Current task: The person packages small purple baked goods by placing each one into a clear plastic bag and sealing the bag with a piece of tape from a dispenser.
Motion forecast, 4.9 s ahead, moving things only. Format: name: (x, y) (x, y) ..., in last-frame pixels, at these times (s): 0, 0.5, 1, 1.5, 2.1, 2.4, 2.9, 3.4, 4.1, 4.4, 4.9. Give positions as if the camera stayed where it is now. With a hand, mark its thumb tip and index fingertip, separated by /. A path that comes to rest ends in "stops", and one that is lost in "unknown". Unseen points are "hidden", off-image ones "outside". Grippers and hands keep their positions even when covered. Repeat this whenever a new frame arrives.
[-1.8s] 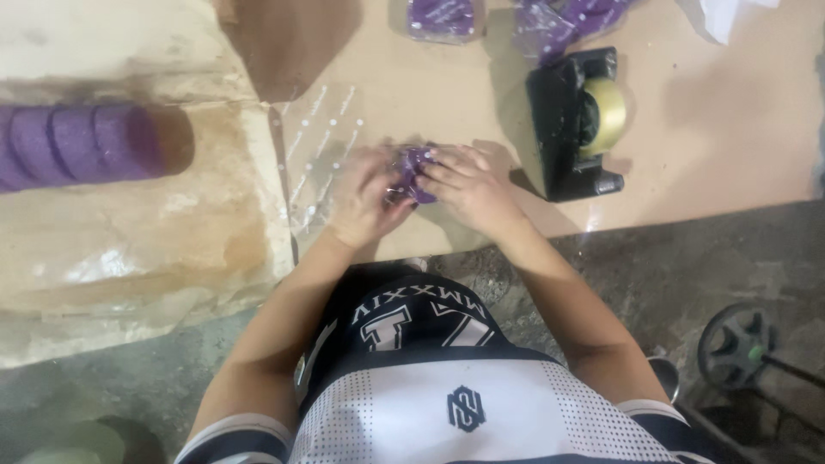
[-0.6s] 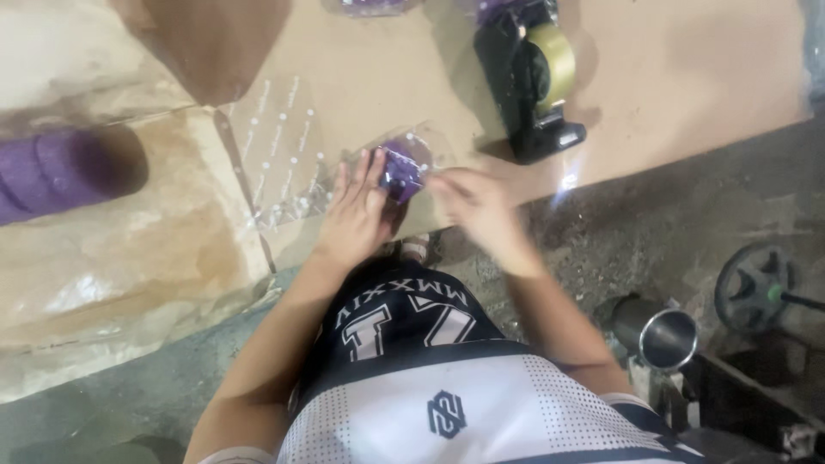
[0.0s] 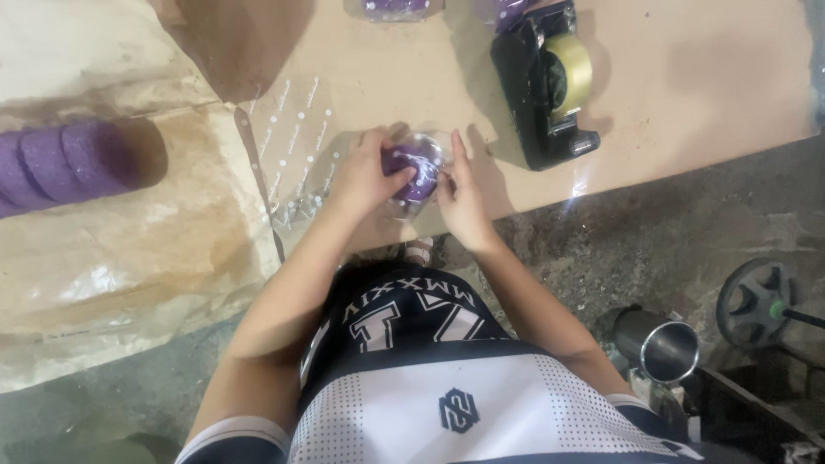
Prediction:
round purple pastry: (411, 171) (394, 182) (390, 190) (403, 193) (404, 188) (402, 186) (406, 194) (403, 194) (394, 194) (390, 194) (397, 188)
clear printed plastic wrapper: (414, 170) (394, 180) (392, 190) (405, 194) (406, 188) (403, 184) (406, 194) (407, 194) (394, 194) (390, 192) (397, 185)
left hand: (409, 171)/(389, 135) (394, 198)/(388, 179) (383, 189)/(364, 147) (390, 214)/(400, 198) (385, 206)/(396, 195) (393, 206)/(393, 200) (389, 206)/(403, 170) (406, 220)/(396, 167) (384, 207)/(357, 185) (375, 210)/(361, 196) (382, 195)/(384, 177)
right hand: (438, 184)/(453, 134) (407, 200)/(407, 182) (400, 184)/(396, 172) (590, 136)/(599, 130) (575, 179)/(577, 177) (426, 201)/(418, 195) (412, 200)/(420, 150) (398, 232)/(420, 143) (411, 218)/(416, 205) (407, 214)/(414, 183) (404, 190)/(412, 148)

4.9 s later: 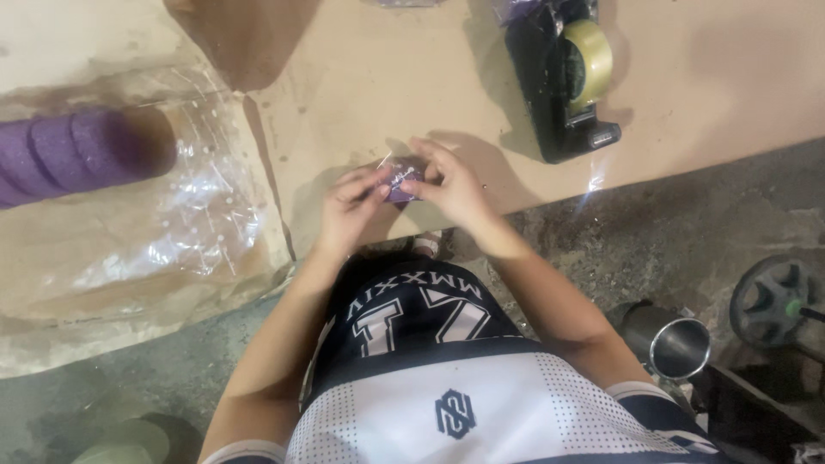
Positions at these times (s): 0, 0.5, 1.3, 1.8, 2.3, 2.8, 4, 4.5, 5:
clear printed plastic wrapper: (200, 206) (200, 206) (200, 206) (200, 206) (200, 206) (200, 206) (198, 181) (349, 164) (356, 132)
left hand: (386, 189)/(388, 171) (380, 183)/(390, 175) (383, 202)/(386, 185) (389, 199)/(396, 185) (394, 198)/(400, 186) (390, 201)/(397, 172) (273, 241)/(253, 217) (376, 230)/(383, 207) (392, 256)/(396, 202)
right hand: (408, 184)/(417, 141) (419, 206)/(408, 185) (570, 211)/(566, 211) (604, 150)/(588, 146) (447, 195)/(440, 187) (408, 192)/(419, 144) (267, 177)/(264, 138) (430, 93)/(425, 84) (325, 138)/(307, 117)

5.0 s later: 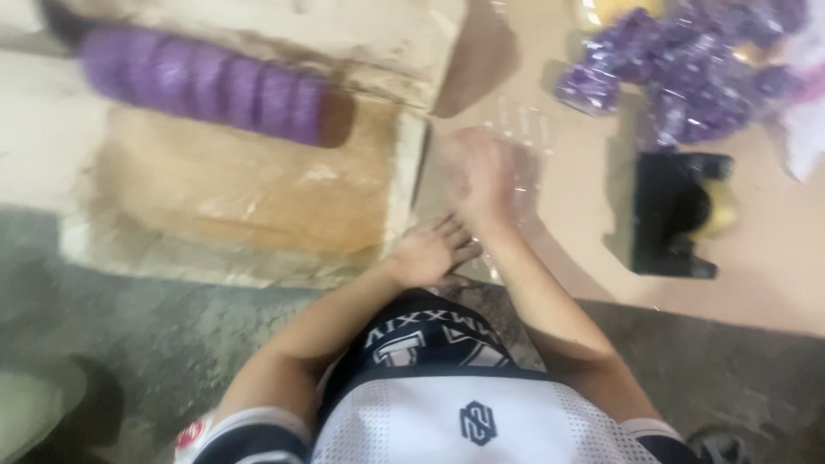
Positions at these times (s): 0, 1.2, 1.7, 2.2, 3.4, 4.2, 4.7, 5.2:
round purple pastry: (307, 110) (307, 110) (472, 216) (484, 218) (528, 214) (523, 216) (530, 221) (516, 225)
clear printed plastic wrapper: (503, 174) (501, 171) (464, 184) (480, 193) (519, 203) (521, 220) stops
left hand: (457, 285)/(479, 239) (469, 256)/(475, 237) (456, 237)/(441, 221) (460, 221)/(447, 218) (487, 252)/(508, 224) (474, 240)/(505, 211) (493, 242)/(511, 204) (491, 221)/(510, 198)
right hand: (453, 165)/(448, 143) (476, 261)/(520, 203) (482, 215)/(482, 217) (490, 225)/(510, 202) (523, 187)/(532, 166) (496, 250)/(488, 231) (505, 242)/(524, 229) (475, 244)/(499, 209)

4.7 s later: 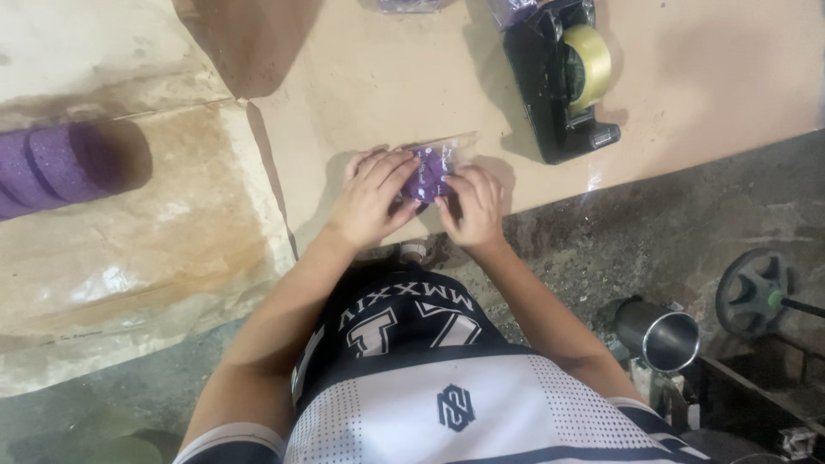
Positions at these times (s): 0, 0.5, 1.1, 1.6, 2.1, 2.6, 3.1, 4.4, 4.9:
clear printed plastic wrapper: (433, 170) (434, 171) (443, 173) (439, 169) (439, 174) (441, 171) (411, 176) (416, 174) (421, 175)
left hand: (417, 206)/(414, 162) (409, 184)/(417, 154) (429, 225)/(430, 174) (431, 237)/(446, 189) (434, 243)/(449, 198) (432, 213)/(441, 175) (390, 195)/(384, 158) (389, 174)/(404, 166) (397, 196)/(409, 184)
right hand: (437, 199)/(450, 179) (411, 210)/(420, 167) (590, 105)/(580, 109) (600, 168)/(604, 170) (444, 190)/(448, 151) (460, 188)/(478, 150) (422, 198)/(438, 151) (426, 200)/(417, 183) (599, 121)/(583, 124)

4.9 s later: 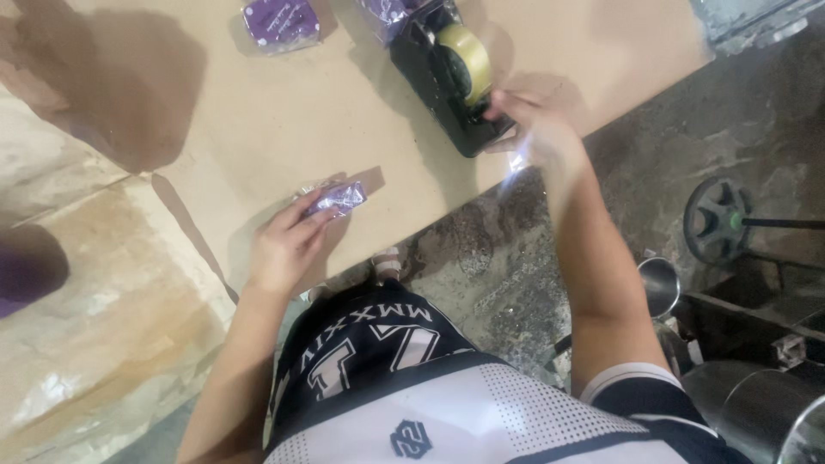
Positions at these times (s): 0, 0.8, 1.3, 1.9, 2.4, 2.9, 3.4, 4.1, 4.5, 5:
round purple pastry: (339, 200) (328, 199) (333, 200) (323, 221) (326, 219) (329, 217) (324, 219) (326, 215) (335, 218) (341, 210)
clear printed plastic wrapper: (340, 198) (325, 198) (333, 200) (322, 220) (327, 216) (331, 214) (326, 216) (326, 211) (336, 217) (342, 208)
left hand: (322, 225)/(330, 211) (322, 223)/(327, 209) (326, 214)/(325, 178) (322, 228)/(311, 199) (326, 234)/(304, 209) (325, 230)/(290, 213) (327, 241)/(326, 219) (312, 212)/(316, 205) (326, 244)/(331, 224) (327, 238)/(339, 217)
right hand: (500, 101)/(489, 107) (342, 210)/(331, 174) (336, 197)/(339, 154) (335, 242)/(298, 207) (362, 220)/(374, 203) (380, 210)/(381, 190) (347, 236)/(338, 217) (345, 233)/(328, 218) (498, 131)/(504, 120) (529, 141)/(519, 151)

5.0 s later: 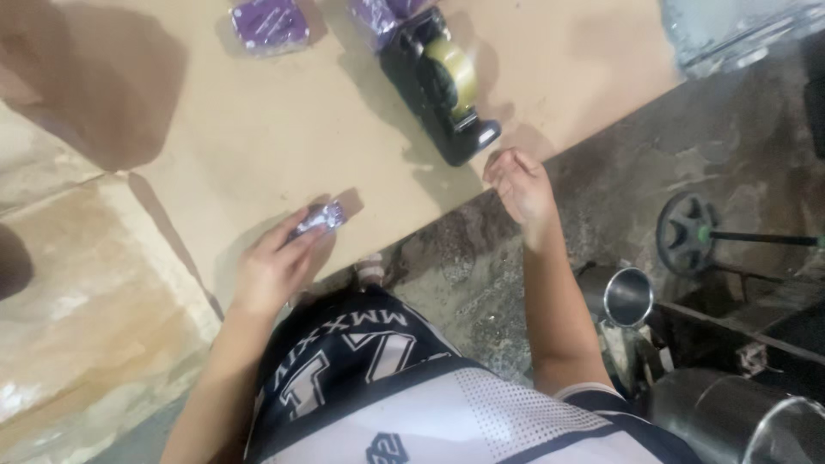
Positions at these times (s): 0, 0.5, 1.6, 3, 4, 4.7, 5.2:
round purple pastry: (320, 220) (310, 225) outside hidden hidden hidden hidden
clear printed plastic wrapper: (321, 219) (311, 223) outside hidden hidden hidden hidden
clear pack of printed wrappers: hidden hidden hidden outside outside (128, 362) (306, 296)
left hand: (306, 249)/(318, 228) (306, 248)/(309, 239) (244, 296)/(233, 266) outside outside (166, 363)/(137, 356) (301, 293)/(228, 245)
right hand: (505, 154)/(495, 163) (332, 230)/(321, 222) outside (132, 294)/(129, 285) (138, 318)/(138, 310) (232, 311)/(236, 269) (336, 240)/(335, 231)

